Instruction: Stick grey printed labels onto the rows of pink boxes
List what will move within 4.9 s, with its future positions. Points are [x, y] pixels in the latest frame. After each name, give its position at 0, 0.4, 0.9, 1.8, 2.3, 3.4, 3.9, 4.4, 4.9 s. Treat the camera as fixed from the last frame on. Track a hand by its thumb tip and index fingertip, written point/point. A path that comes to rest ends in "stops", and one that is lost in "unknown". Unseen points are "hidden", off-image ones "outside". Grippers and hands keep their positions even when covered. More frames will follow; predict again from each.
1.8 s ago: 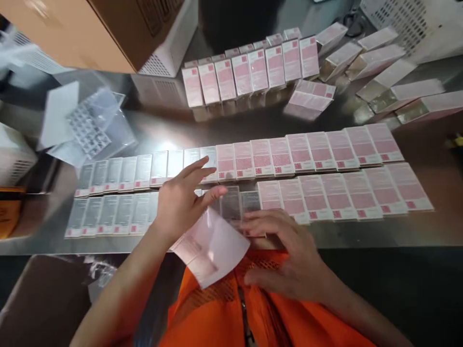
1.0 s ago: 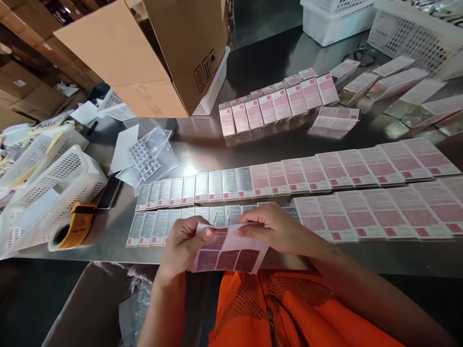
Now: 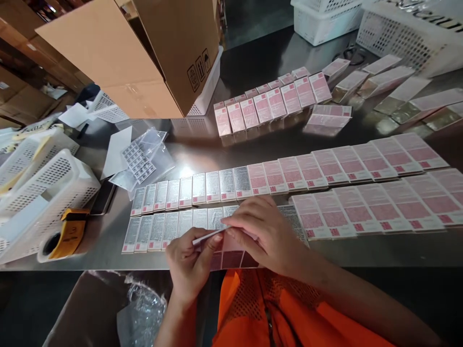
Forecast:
white backing sheet of grey labels: [227, 251] [231, 250] [230, 263] [233, 228] [236, 215] [240, 215] stops
grey printed label: hidden hidden [222, 232] [267, 162] [259, 169] stops
left hand: [220, 231]/[215, 238] [222, 227]/[218, 235] [204, 216]/[217, 218] [260, 175]/[260, 181] [255, 177]/[252, 192] [255, 183]/[256, 196] [255, 184]/[255, 196] [255, 185]/[254, 197] [255, 184]/[251, 196]
right hand: [232, 228]/[225, 227] [235, 229]/[229, 226] [235, 246]/[235, 249] [269, 162]/[276, 152] [260, 156]/[266, 159] [259, 162]/[264, 167] [260, 162]/[263, 167] [261, 163]/[264, 163] [259, 164]/[264, 151]

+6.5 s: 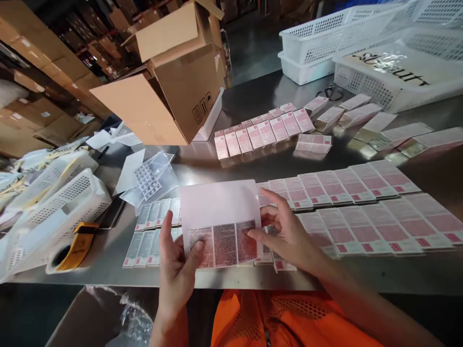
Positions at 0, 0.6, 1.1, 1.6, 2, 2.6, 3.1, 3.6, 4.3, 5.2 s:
white backing sheet of grey labels: [221, 226] [222, 228] [220, 208] [232, 260] [247, 257] [249, 250] [249, 251] [243, 264] [227, 266] [225, 289]
grey printed label: hidden hidden hidden hidden hidden hidden hidden hidden [246, 255] [307, 224]
left hand: [201, 240]/[168, 215] [195, 252]/[159, 219] [201, 248]/[190, 236] unknown
right hand: [253, 232]/[259, 192] [247, 234]/[236, 220] [252, 231]/[246, 220] [247, 244]/[253, 251] [256, 236]/[256, 238] [269, 232]/[256, 233] [269, 232]/[257, 235] [269, 236]/[254, 227] [260, 266]/[256, 265] [311, 223]/[314, 210]

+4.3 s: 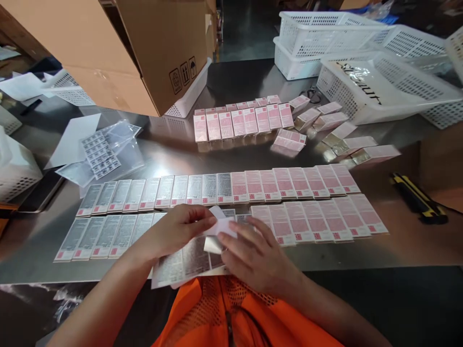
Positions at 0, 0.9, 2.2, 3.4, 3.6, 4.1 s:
white backing sheet of grey labels: [192, 258] [187, 279] [233, 279] [230, 273] [231, 273] [232, 270]
grey printed label: [215, 245] [277, 214] [265, 223] stops
left hand: [217, 217]/[214, 230] [214, 253]/[198, 265] [261, 228]/[255, 245] stops
right hand: [228, 256]/[224, 256] [281, 214]/[285, 202] [263, 205]/[268, 210] [263, 206]/[269, 209] [266, 205]/[269, 197] [270, 205]/[271, 189]

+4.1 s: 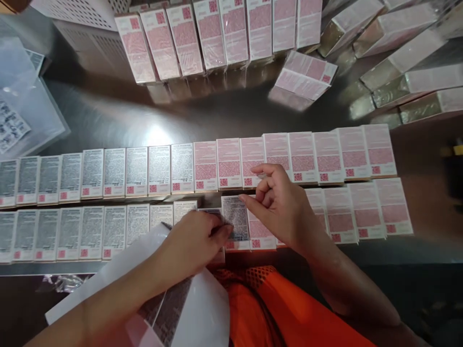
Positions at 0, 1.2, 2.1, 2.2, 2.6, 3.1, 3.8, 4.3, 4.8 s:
white backing sheet of grey labels: [170, 304] [182, 316] [180, 300] [182, 299] [179, 305] [177, 306] [166, 317] [172, 322] [169, 322]
left hand: [229, 226]/[217, 246] [234, 228]/[220, 248] [241, 225]/[224, 245] [241, 223]/[222, 245] [237, 223]/[219, 248] [236, 227]/[217, 249] stops
right hand: [247, 196]/[252, 172] [242, 246]/[235, 183] [243, 235]/[232, 182] [243, 234]/[233, 181] [240, 235]/[234, 179] [240, 236]/[235, 179] [242, 255]/[234, 205] [244, 246]/[235, 212] [249, 240]/[237, 220]

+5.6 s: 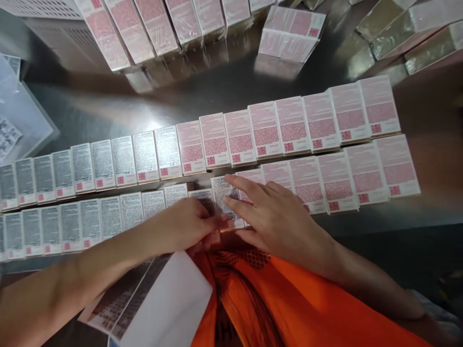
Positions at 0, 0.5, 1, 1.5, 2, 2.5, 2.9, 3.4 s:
white backing sheet of grey labels: [156, 299] [107, 326] [151, 326] outside outside [55, 241] hidden hidden
grey printed label: [226, 198] [225, 200] [224, 200] [222, 197] [131, 281] hidden hidden hidden
left hand: [232, 213]/[207, 244] [189, 203]/[171, 250] [228, 277]/[239, 270] [145, 263]/[162, 255] unknown
right hand: [245, 215]/[228, 200] [236, 225]/[230, 221] [239, 225]/[226, 212] [234, 228]/[220, 217] [56, 302]/[50, 221] [96, 233]/[127, 176] unknown

